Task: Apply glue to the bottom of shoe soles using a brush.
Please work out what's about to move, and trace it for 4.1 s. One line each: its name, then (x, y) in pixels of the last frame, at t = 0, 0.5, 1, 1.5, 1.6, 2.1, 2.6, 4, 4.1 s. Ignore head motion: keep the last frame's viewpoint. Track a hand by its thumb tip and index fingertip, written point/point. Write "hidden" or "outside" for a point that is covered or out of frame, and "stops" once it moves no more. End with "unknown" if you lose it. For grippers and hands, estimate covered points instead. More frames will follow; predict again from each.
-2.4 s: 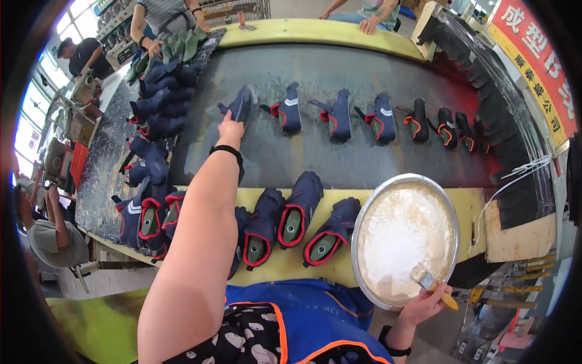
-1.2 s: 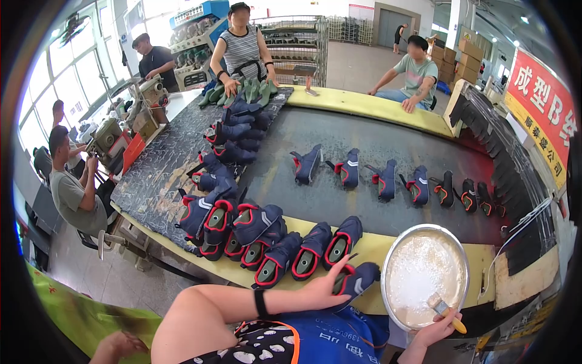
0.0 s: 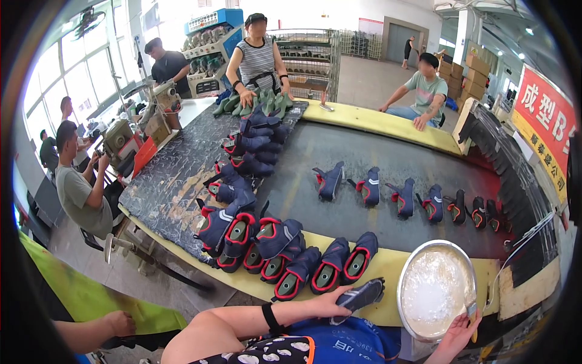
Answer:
glue brush with yellow handle: (472, 317) (464, 321) (449, 303) (462, 302) (459, 305) (453, 307) (449, 302) (470, 310) (469, 313)
navy shoe with red trim: (358, 299) (355, 294) (372, 283) (390, 299) (391, 300) (388, 303) (388, 301) (389, 272) (384, 260)
left hand: (349, 312)/(352, 285) (345, 303)/(352, 291) (360, 296)/(373, 275) (385, 300)/(394, 287) (390, 300)/(397, 289) (387, 301)/(395, 291) (380, 307)/(394, 287) (374, 278)/(385, 263) (369, 263)/(380, 255)
right hand: (480, 317)/(477, 308) (470, 321)/(466, 315) (444, 301)/(449, 301) (455, 301)/(459, 299) (453, 302)/(458, 299) (444, 299)/(449, 298) (448, 294)/(448, 299) (469, 302)/(470, 305) (468, 306)/(468, 309)

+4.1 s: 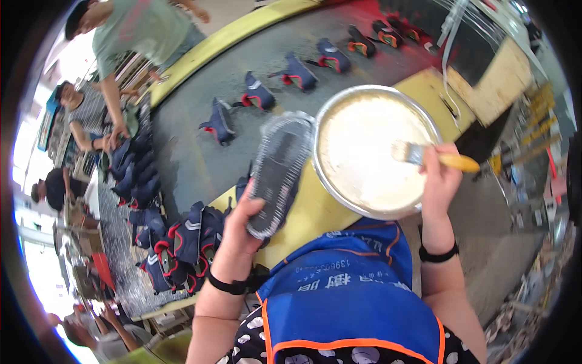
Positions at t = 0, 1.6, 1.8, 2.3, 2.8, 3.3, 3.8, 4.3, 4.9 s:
glue brush with yellow handle: (435, 157) (433, 162) (437, 163) (441, 167) (445, 180) (444, 170) (443, 154) (441, 150) (438, 155)
navy shoe with red trim: (279, 174) (189, 153) stops
navy shoe with red trim: hidden (145, 224) (146, 219) (139, 177) (305, 230) (315, 225) (317, 218) stops
left hand: (255, 200)/(271, 174) (136, 223)/(130, 221) (138, 221)/(132, 222) (119, 184)/(124, 183) (289, 219)/(277, 215) (312, 248)/(297, 216) (313, 243)/(301, 210) stops
right hand: (427, 150)/(430, 153) (438, 156)/(436, 164) (437, 156)/(436, 163) (441, 159)/(440, 167) (447, 170)/(448, 177) (447, 158)/(444, 165) (449, 148)/(441, 139) (445, 142)/(439, 131) (439, 148)/(432, 142)

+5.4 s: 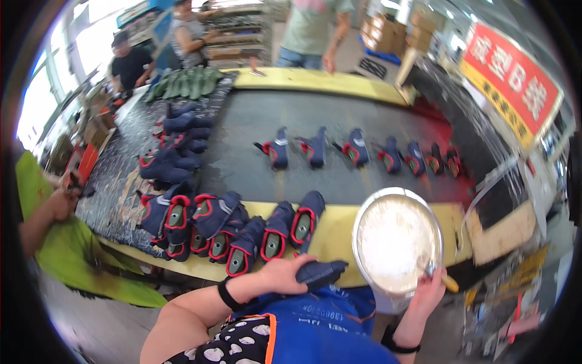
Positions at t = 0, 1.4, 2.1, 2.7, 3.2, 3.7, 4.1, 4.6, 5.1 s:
glue brush with yellow handle: (437, 275) (425, 254) (428, 248) (430, 252) (448, 249) (436, 251) (433, 250) stops
navy shoe with red trim: (316, 274) (347, 265) stops
left hand: (305, 289)/(314, 256) (339, 261)/(348, 252) (333, 262)/(342, 255) (330, 265)/(341, 256) stops
right hand: (438, 266)/(438, 262) (421, 252)/(425, 250) (424, 245)/(427, 244) (426, 248)/(430, 247) (442, 244)/(445, 242) (431, 248)/(434, 246) (430, 247)/(432, 246) (427, 245)/(429, 243) (426, 244)/(428, 242)

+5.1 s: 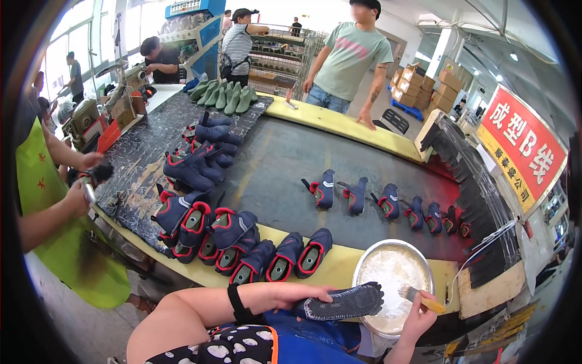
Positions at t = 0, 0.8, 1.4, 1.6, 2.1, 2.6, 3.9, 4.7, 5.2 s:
glue brush with yellow handle: (422, 299) (416, 308) (406, 309) (415, 305) (409, 304) (415, 306) (410, 324) (415, 323) (393, 303)
navy shoe with red trim: (342, 303) (396, 296) (393, 308) (398, 305) (402, 306) (404, 307) (303, 183) (342, 202) (342, 202)
navy shoe with red trim: (314, 253) (314, 253) (314, 253) (314, 253) (314, 253) (314, 253) (314, 253) (324, 292) (313, 280)
left hand: (328, 299)/(342, 296) (344, 289)/(353, 287) (339, 296)/(347, 295) (339, 303)/(349, 294) (342, 308)/(354, 285) (345, 311)/(359, 281) (292, 198)/(289, 181) (308, 306)/(322, 288) (296, 303)/(311, 279)
right hand: (418, 296)/(421, 295) (409, 301)/(417, 297) (401, 301)/(404, 301) (408, 299)/(410, 302) (404, 296)/(405, 303) (412, 297)/(411, 303) (412, 317)/(409, 321) (415, 316)/(415, 317) (388, 301)/(392, 301)

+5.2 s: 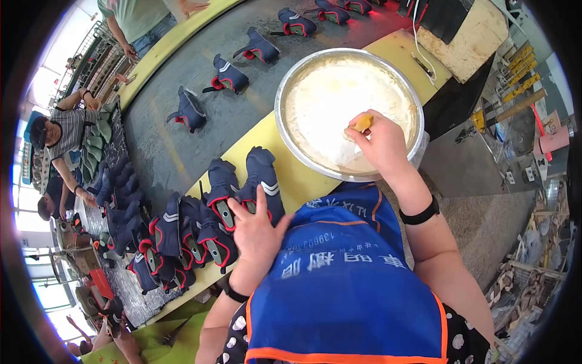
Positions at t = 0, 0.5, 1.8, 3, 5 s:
glue brush with yellow handle: (360, 126) (372, 122) (371, 125) (363, 145) (407, 118)
navy shoe with red trim: (261, 185) (268, 191) (303, 182) (297, 166) (193, 109)
left hand: (277, 216)/(259, 186) (281, 220)/(254, 186) (278, 198)/(287, 170) (284, 196)/(274, 155) (136, 231)/(131, 219)
right hand: (351, 129)/(356, 126) (355, 123)/(360, 119) (349, 133)/(353, 126) (347, 138)/(355, 146) (408, 110)/(407, 115)

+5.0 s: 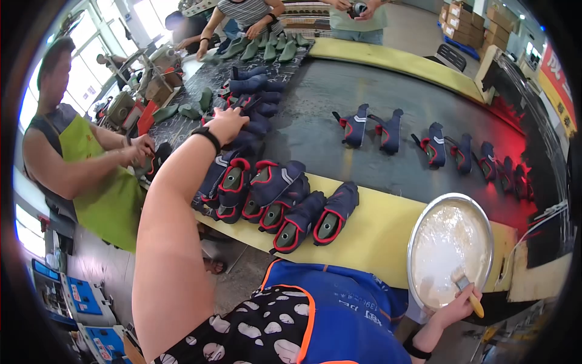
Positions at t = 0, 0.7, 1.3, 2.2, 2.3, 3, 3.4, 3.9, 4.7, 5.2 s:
glue brush with yellow handle: (467, 292) (464, 285) (449, 270) (436, 299) (438, 295) (456, 285) (449, 290) (465, 285) (446, 284) (457, 296)
navy shoe with red trim: (239, 136) (361, 230) (368, 243) (400, 274) (400, 274) (398, 271) (408, 261) (408, 271) (406, 248) (346, 139)
left hand: (231, 139)/(238, 127) (375, 228)/(367, 197) (351, 266)/(357, 227) (388, 273)/(402, 253) (388, 273)/(402, 254) (382, 275)/(397, 252) (389, 274)/(401, 240) (384, 283)/(404, 245) (386, 259)/(396, 225) (347, 134)/(347, 140)
right hand: (473, 288)/(468, 290) (464, 277)/(466, 278) (441, 267)/(445, 267) (431, 295)/(439, 290) (434, 292)/(441, 288) (452, 274)/(452, 281) (447, 278)/(444, 285) (465, 273)/(465, 279) (441, 273)/(440, 281) (459, 288)/(456, 293)

